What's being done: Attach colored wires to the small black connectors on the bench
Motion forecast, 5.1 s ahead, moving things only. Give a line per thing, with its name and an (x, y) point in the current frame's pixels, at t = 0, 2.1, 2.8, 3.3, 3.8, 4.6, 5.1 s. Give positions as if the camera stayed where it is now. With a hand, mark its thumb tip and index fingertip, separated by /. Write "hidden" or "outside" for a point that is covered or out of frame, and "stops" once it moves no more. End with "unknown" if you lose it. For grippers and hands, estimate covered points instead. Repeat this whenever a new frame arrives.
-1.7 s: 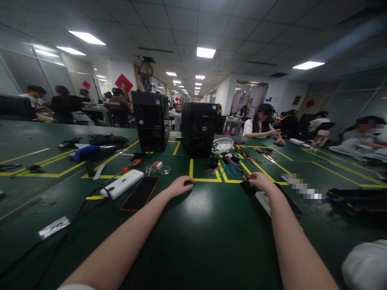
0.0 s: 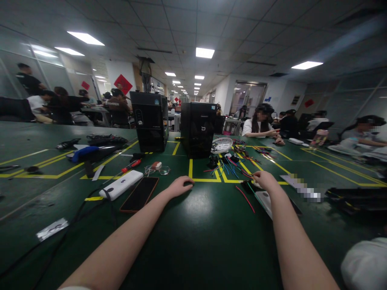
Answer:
small black connector block: (247, 186) (247, 186) (247, 186) (247, 186) (247, 186) (187, 191) (189, 187)
short red wire: (247, 198) (247, 198) (258, 187) (245, 170) hidden hidden hidden
left hand: (193, 186)/(195, 183) (192, 186)/(195, 184) (192, 186)/(194, 184) (191, 186)/(194, 183) (191, 186)/(194, 183) (184, 173)/(187, 174) (187, 177)/(191, 176)
right hand: (254, 178)/(251, 179) (253, 187)/(251, 183) (253, 172)/(253, 168) (254, 182)/(249, 179) (253, 182)/(248, 179) (186, 194)/(186, 181) (190, 190)/(187, 177)

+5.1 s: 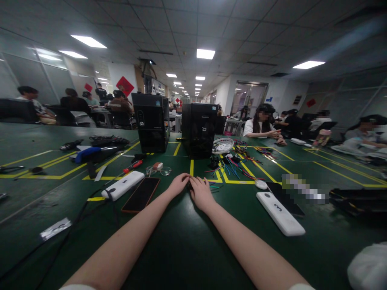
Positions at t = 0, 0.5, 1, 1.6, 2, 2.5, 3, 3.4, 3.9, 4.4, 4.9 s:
left hand: (189, 177)/(192, 177) (189, 177)/(193, 178) (190, 178)/(193, 177) (189, 177)/(193, 177) (189, 176)/(193, 176) (190, 177)/(193, 174) (192, 189)/(195, 179) (193, 187)/(193, 182) (191, 187)/(193, 181) (194, 189)/(193, 181) (194, 190)/(194, 182)
right hand: (191, 191)/(189, 178) (188, 193)/(189, 179) (198, 187)/(196, 178) (194, 191)/(193, 181) (196, 189)/(193, 180) (195, 189)/(193, 181) (196, 186)/(193, 180) (194, 184)/(191, 183) (191, 187)/(190, 187) (199, 183)/(198, 180) (200, 183)/(198, 185)

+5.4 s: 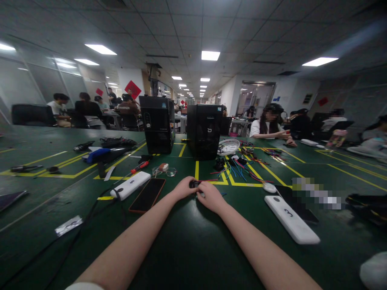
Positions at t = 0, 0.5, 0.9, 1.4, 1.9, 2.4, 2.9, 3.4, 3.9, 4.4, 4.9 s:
right hand: (199, 193)/(198, 193) (202, 185)/(201, 185) (201, 185)/(200, 185) (202, 184)/(201, 184) (203, 184)/(201, 184) (203, 183)/(201, 183) (202, 182)/(199, 183) (202, 185)/(200, 184) (201, 197)/(198, 196) (201, 206)/(198, 198) (204, 189)/(202, 189)

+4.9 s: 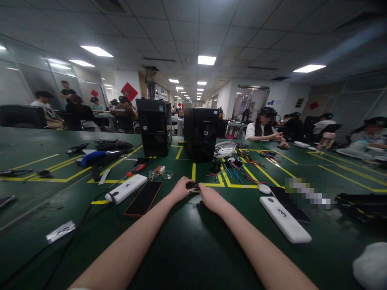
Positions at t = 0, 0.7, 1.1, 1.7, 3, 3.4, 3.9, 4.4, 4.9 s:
small black connector block: (192, 186) (217, 189) (248, 191) stops
right hand: (200, 191)/(198, 190) (216, 190)/(221, 188) (248, 194)/(250, 191) (256, 182)/(256, 183) (252, 189)/(246, 187) (256, 187)/(253, 185) (259, 184)/(258, 185) (259, 185)/(258, 185) (259, 188)/(254, 186)

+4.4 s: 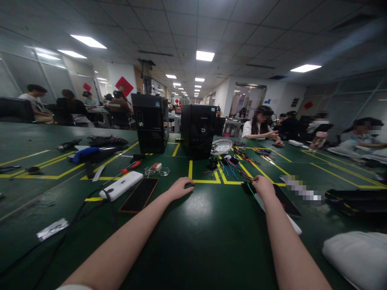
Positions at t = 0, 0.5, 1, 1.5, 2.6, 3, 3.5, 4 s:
small black connector block: (246, 188) (246, 188) (246, 188) (246, 188) (223, 184) (189, 188) stops
short green wire: (259, 200) hidden hidden hidden hidden (215, 191) stops
left hand: (194, 188)/(195, 185) (194, 188)/(195, 185) (194, 188)/(195, 185) (194, 188)/(195, 185) (194, 186)/(195, 183) (189, 178)/(192, 179) (188, 178)/(192, 179) (187, 179)/(190, 176)
right hand: (254, 182)/(253, 182) (254, 184)/(250, 182) (256, 184)/(253, 182) (255, 186)/(252, 185) (223, 187)/(226, 185) (190, 197)/(191, 183) stops

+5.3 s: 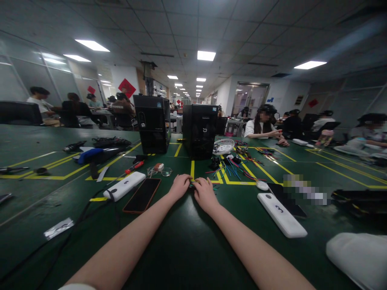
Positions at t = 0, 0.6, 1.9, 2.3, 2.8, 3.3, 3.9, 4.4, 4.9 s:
short green wire: hidden hidden (212, 190) (213, 190) (214, 189) (214, 190) (215, 190) (205, 193) (194, 196)
left hand: (188, 179)/(193, 179) (188, 180)/(193, 179) (187, 179)/(192, 179) (191, 191)/(191, 183) stops
right hand: (196, 192)/(191, 184) (195, 193)/(190, 184) (190, 186)/(187, 183) (192, 185)/(190, 184) (192, 185)/(191, 184) (193, 185)/(191, 184) (195, 184)/(194, 183) (195, 187)/(193, 186) (198, 184)/(197, 184)

